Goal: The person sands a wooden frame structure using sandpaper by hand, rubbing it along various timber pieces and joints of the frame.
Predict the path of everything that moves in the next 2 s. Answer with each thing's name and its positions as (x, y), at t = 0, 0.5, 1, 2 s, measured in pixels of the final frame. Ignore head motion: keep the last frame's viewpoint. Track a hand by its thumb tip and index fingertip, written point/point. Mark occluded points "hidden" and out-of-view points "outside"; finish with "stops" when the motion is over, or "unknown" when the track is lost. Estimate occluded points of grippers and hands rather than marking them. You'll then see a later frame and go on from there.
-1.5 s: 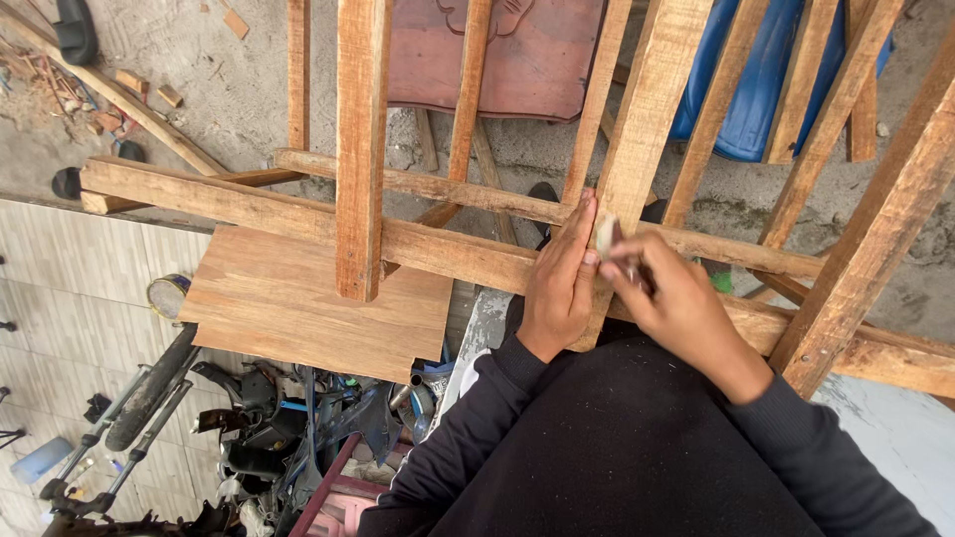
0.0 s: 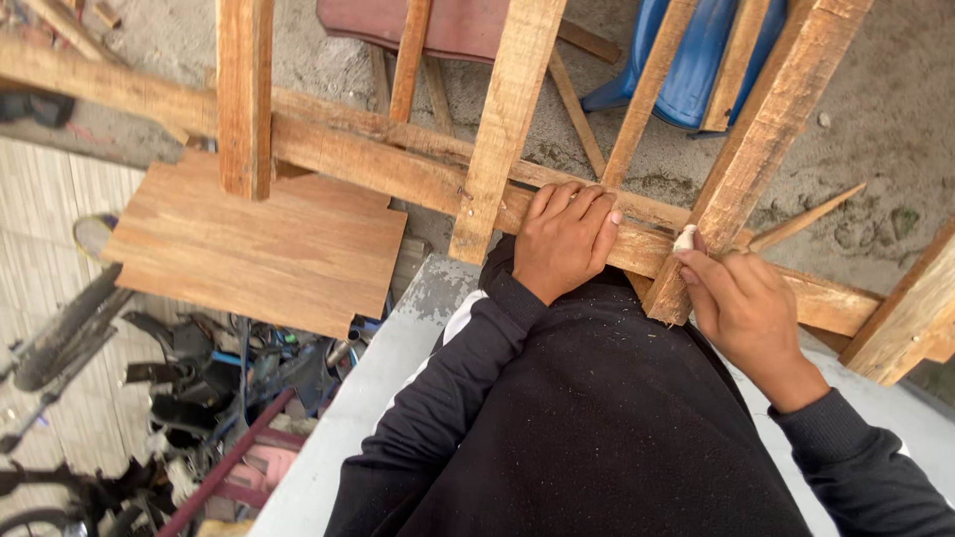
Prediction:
small folded whitish sandpaper piece: (685, 240) (664, 293) (694, 239) (659, 245)
left hand: (612, 215)/(606, 200) (617, 222)/(616, 209) (687, 272)/(678, 228) (615, 201)/(618, 180)
right hand: (688, 269)/(689, 255) (675, 322)/(679, 320) (717, 255)/(712, 242) (667, 263)/(681, 256)

